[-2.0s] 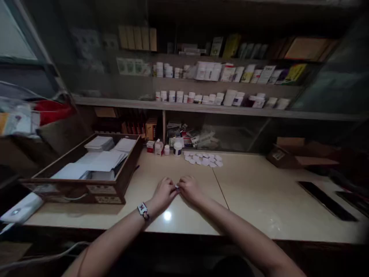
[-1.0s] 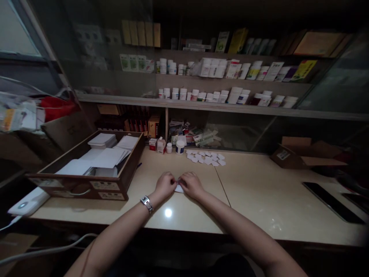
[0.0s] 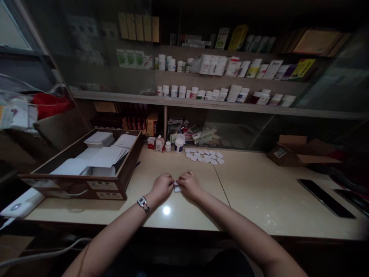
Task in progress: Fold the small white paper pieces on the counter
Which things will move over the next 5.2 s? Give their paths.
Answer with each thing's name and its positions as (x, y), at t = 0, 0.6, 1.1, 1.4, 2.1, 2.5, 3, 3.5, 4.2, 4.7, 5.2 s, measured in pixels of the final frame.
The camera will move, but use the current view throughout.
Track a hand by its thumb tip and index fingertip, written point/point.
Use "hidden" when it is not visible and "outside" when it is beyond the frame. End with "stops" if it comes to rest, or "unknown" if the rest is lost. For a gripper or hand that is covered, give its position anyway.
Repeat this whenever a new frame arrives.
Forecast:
left hand: (173, 183)/(174, 187) (174, 184)/(175, 189) (178, 192)/(174, 191) (179, 193)/(174, 190) (175, 191)/(177, 191) (174, 191)/(176, 193) (175, 187)/(175, 189) (178, 191)/(179, 191) (178, 193)/(179, 194) (183, 189)/(180, 191) (175, 183)/(175, 173)
right hand: (178, 184)/(177, 186) (179, 184)/(179, 187) (177, 188)/(179, 187) (179, 190)/(180, 191) (181, 192)/(180, 191) (180, 195)/(180, 193) (181, 195)/(179, 192) (184, 190)/(178, 180) (188, 182)/(188, 181) (184, 182)/(186, 183) (182, 187)/(185, 183)

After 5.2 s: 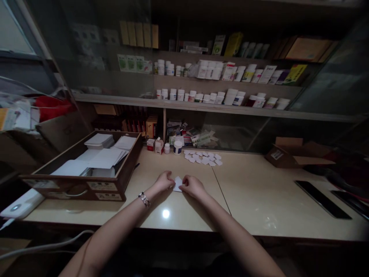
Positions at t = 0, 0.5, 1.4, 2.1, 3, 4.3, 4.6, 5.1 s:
small white paper piece: (178, 184) (179, 185) (181, 176) (181, 177) (183, 177) (183, 181) stops
left hand: (174, 184)/(173, 174) (175, 183)/(173, 169) (182, 179)/(178, 179) stops
right hand: (181, 188)/(183, 184) (182, 188)/(184, 180) (181, 180)/(185, 182) (180, 180)/(185, 182) (180, 177)/(181, 180) (183, 180)/(180, 177) stops

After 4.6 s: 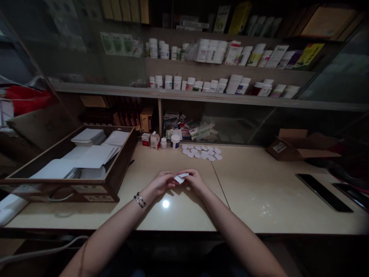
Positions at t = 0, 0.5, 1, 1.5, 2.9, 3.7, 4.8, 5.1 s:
right hand: (182, 177)/(178, 175) (182, 179)/(177, 177) (178, 172)/(178, 175) (178, 172)/(180, 178) (185, 168)/(186, 167) (180, 171)/(182, 175) (180, 175)/(177, 174) (181, 178)/(176, 178)

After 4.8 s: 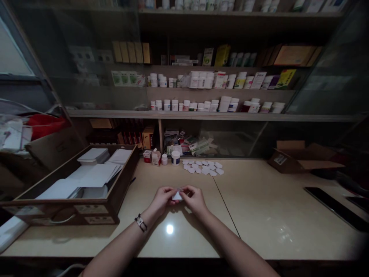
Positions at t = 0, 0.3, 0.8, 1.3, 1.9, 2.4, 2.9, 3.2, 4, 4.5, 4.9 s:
right hand: (181, 192)/(178, 191) (182, 196)/(177, 195) (181, 198)/(175, 196) (178, 193)/(180, 200) (181, 194)/(181, 194) (180, 190)/(181, 192) (180, 190)/(181, 192) (178, 191)/(180, 195) (177, 193)/(181, 194) (180, 192)/(179, 189) (178, 194)/(179, 195)

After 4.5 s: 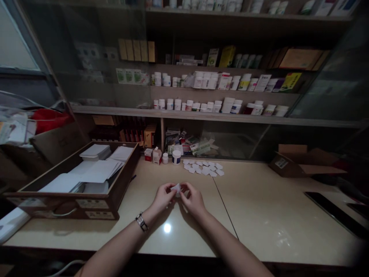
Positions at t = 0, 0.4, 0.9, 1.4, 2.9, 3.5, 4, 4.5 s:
right hand: (180, 191)/(179, 188) (178, 193)/(179, 194) (180, 193)/(180, 194) (180, 195)/(180, 197) (182, 195)/(176, 189) (181, 195)/(178, 195) (181, 194)/(179, 195) (181, 193)/(179, 190)

